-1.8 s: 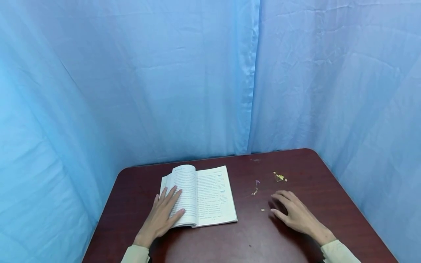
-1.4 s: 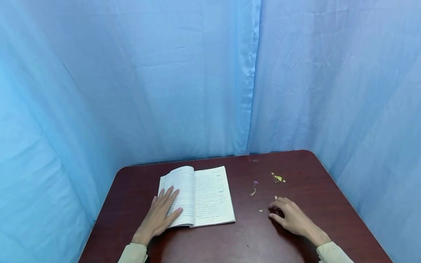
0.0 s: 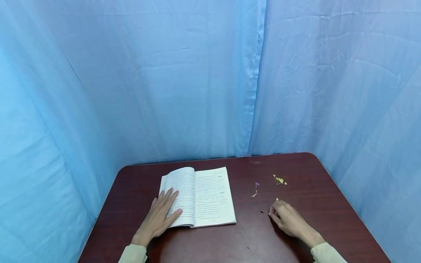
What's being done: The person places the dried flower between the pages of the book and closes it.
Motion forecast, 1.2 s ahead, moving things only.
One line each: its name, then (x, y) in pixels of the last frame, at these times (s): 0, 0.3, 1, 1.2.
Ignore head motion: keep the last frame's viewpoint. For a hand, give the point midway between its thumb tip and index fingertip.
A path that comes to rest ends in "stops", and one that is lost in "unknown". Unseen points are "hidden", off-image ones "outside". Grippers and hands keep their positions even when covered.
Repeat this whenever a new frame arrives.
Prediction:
tiny pale dried flower: (262, 212) (261, 212) (240, 202) (235, 201)
right hand: (272, 213) (271, 213) (250, 204) (243, 202)

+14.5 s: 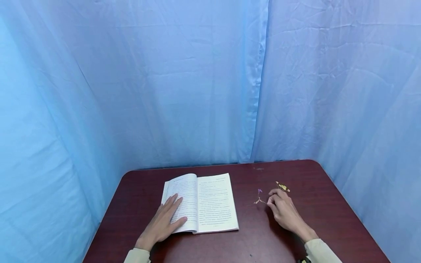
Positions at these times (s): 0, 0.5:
cream dried flower with thin stem: (261, 201) (241, 199)
right hand: (271, 203) (250, 200)

